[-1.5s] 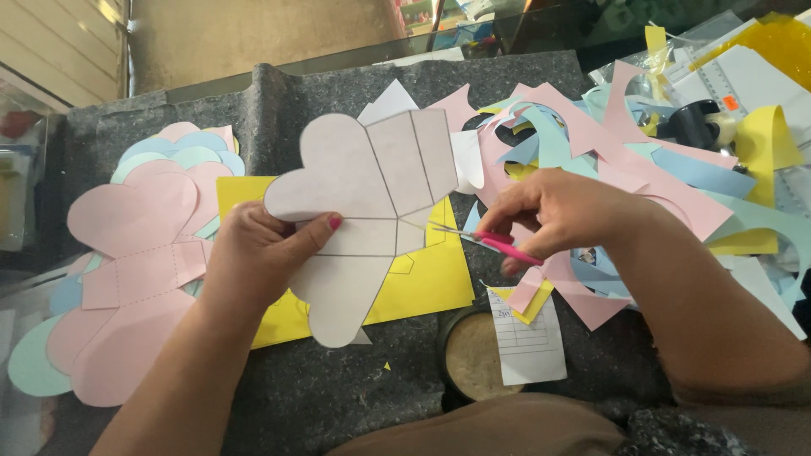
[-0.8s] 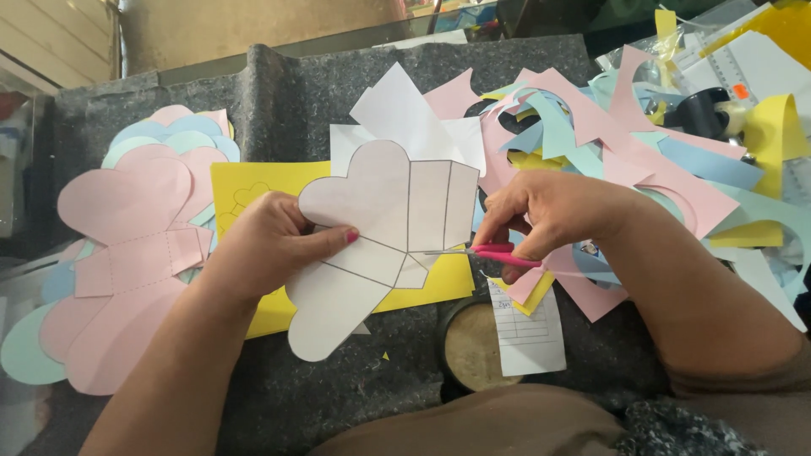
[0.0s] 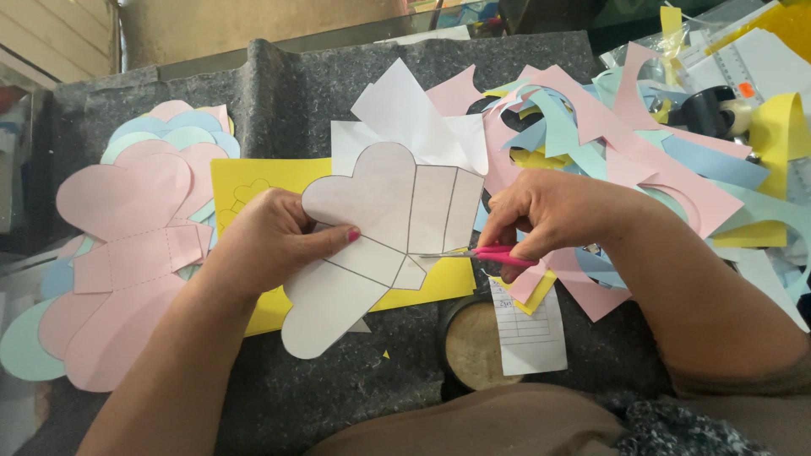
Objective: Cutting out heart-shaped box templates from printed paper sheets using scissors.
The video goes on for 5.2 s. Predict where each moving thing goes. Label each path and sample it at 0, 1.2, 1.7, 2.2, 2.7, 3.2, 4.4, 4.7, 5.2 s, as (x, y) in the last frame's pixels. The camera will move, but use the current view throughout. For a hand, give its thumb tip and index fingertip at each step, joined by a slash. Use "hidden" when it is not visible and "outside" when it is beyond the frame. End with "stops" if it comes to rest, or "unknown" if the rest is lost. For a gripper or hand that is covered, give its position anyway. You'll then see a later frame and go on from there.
pink-handled scissors: (474, 253) (465, 256) (465, 255) (467, 255) (498, 224) (491, 223) (517, 120) hidden hidden
large white heart box template: (374, 244) (379, 249) (379, 248) (379, 247) (372, 220) (375, 209) (414, 225) (403, 189) (405, 199)
left hand: (347, 244)/(352, 223) (356, 246)/(354, 229) (354, 246)/(354, 225) (355, 247)/(352, 220) (354, 225)/(345, 206) (358, 216)/(352, 200) (373, 213)/(370, 205) (358, 192)/(355, 190) (369, 207)/(367, 193)
right hand: (507, 283)/(475, 253) (497, 291)/(470, 257) (496, 284)/(467, 260) (495, 285)/(472, 262) (523, 259)/(498, 222) (515, 262)/(486, 225) (492, 172)/(487, 108) (458, 218)/(445, 190) (429, 230)/(418, 189)

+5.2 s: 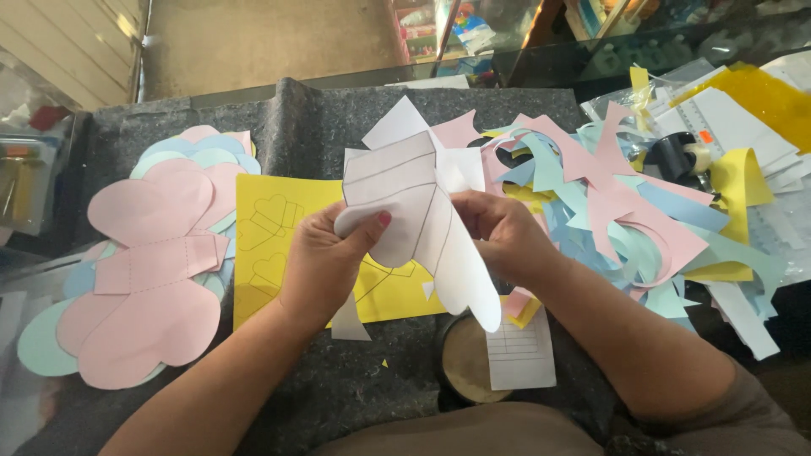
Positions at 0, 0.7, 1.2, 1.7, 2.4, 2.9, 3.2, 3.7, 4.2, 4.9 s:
pink-handled scissors: hidden hidden hidden hidden hidden hidden hidden (452, 167) (464, 179) (483, 176)
large white heart box template: (418, 218) (429, 215) (434, 215) (439, 212) (440, 220) (442, 215) (442, 217) (402, 198) (136, 171) (131, 268)
left hand: (385, 223)/(384, 211) (395, 232)/(389, 211) (399, 237)/(393, 209) (399, 237)/(390, 209) (402, 242)/(395, 212) (402, 243)/(392, 211) (401, 242)/(393, 212) (363, 207)/(358, 205) (86, 176)/(61, 163) (91, 221)/(42, 219)
right hand: (439, 247)/(429, 210) (457, 236)/(447, 209) (464, 215)/(451, 201) (465, 219)/(458, 196) (494, 236)/(489, 222) (469, 203)/(464, 192) (468, 201)/(464, 193) (458, 202)/(453, 188) (455, 205)/(454, 187) (471, 195)/(473, 173)

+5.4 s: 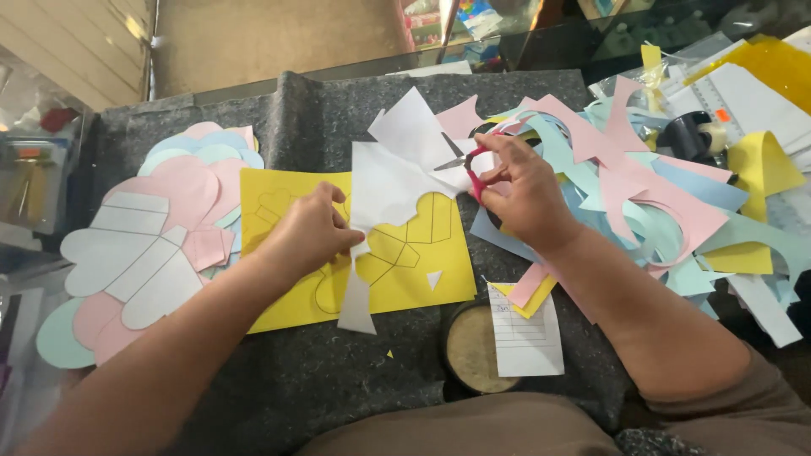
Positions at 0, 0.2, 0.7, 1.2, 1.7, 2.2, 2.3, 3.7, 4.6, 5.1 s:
pink-handled scissors: (473, 161) (512, 141) (573, 99) (586, 93) (591, 87) (506, 233) (475, 233) (477, 213) (470, 217) (476, 223)
white printed paper sheet: (399, 171) (419, 169) (459, 181) (456, 191) (444, 185) (404, 149) (393, 143) (401, 157) (409, 172) (407, 178)
left hand: (360, 236)/(338, 200) (342, 222)/(351, 197) (358, 235)/(366, 178) (382, 206)/(386, 208) (374, 200)/(379, 198) (338, 176)/(335, 165) (328, 172)/(325, 160) (350, 192)/(345, 164) (370, 209)/(368, 188) (377, 220)/(377, 202)
right hand: (474, 189)/(479, 131) (498, 174)/(522, 104) (557, 127)/(568, 89) (569, 116)/(590, 73) (568, 112)/(592, 72) (503, 250)/(489, 218) (492, 262)/(473, 236) (482, 245)/(474, 217) (457, 238)/(461, 210) (458, 230)/(476, 210)

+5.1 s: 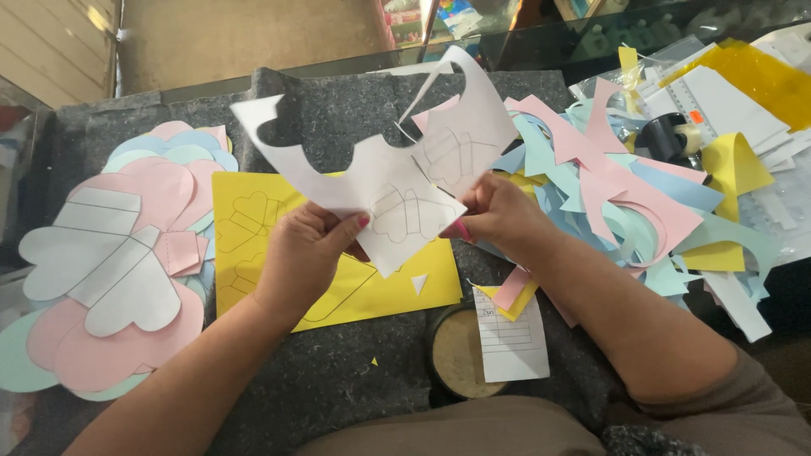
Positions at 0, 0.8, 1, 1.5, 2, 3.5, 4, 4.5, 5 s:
pink-handled scissors: (457, 225) (447, 217) (449, 251) (461, 254) (435, 235) (444, 226) (443, 234) (440, 243) (440, 248)
white printed paper sheet: (387, 184) (360, 190) (342, 175) (338, 155) (355, 166) (339, 162) (336, 160) (322, 156) (318, 154)
left hand: (357, 224)/(357, 206) (341, 213)/(337, 189) (323, 203)/(310, 160) (327, 204)/(312, 152) (363, 232)/(353, 188) (361, 235)/(349, 186) (351, 234)/(343, 184) (338, 239)/(339, 196) (328, 240)/(334, 202)
right hand: (440, 232)/(457, 212) (441, 219)/(435, 238) (455, 266)/(433, 255) (469, 287)/(455, 272) (427, 262)/(414, 238) (435, 256)/(424, 230) (438, 265)/(426, 238) (439, 277)/(428, 250) (439, 288)/(427, 258)

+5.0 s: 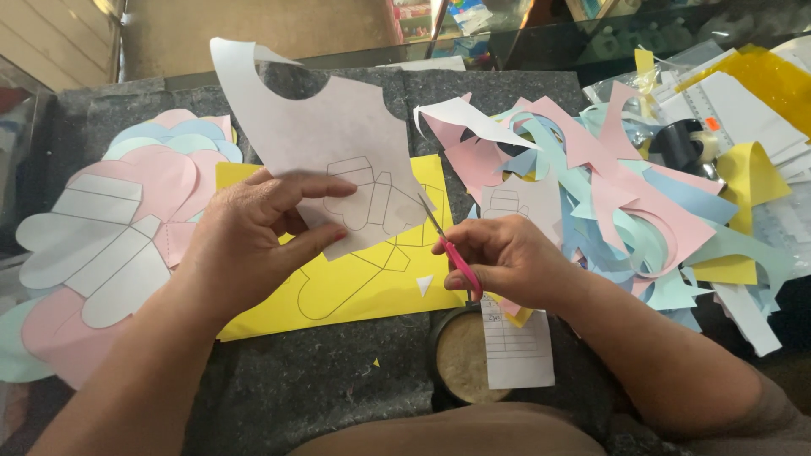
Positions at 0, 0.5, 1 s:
white printed paper sheet: (332, 149) (334, 161) (340, 165)

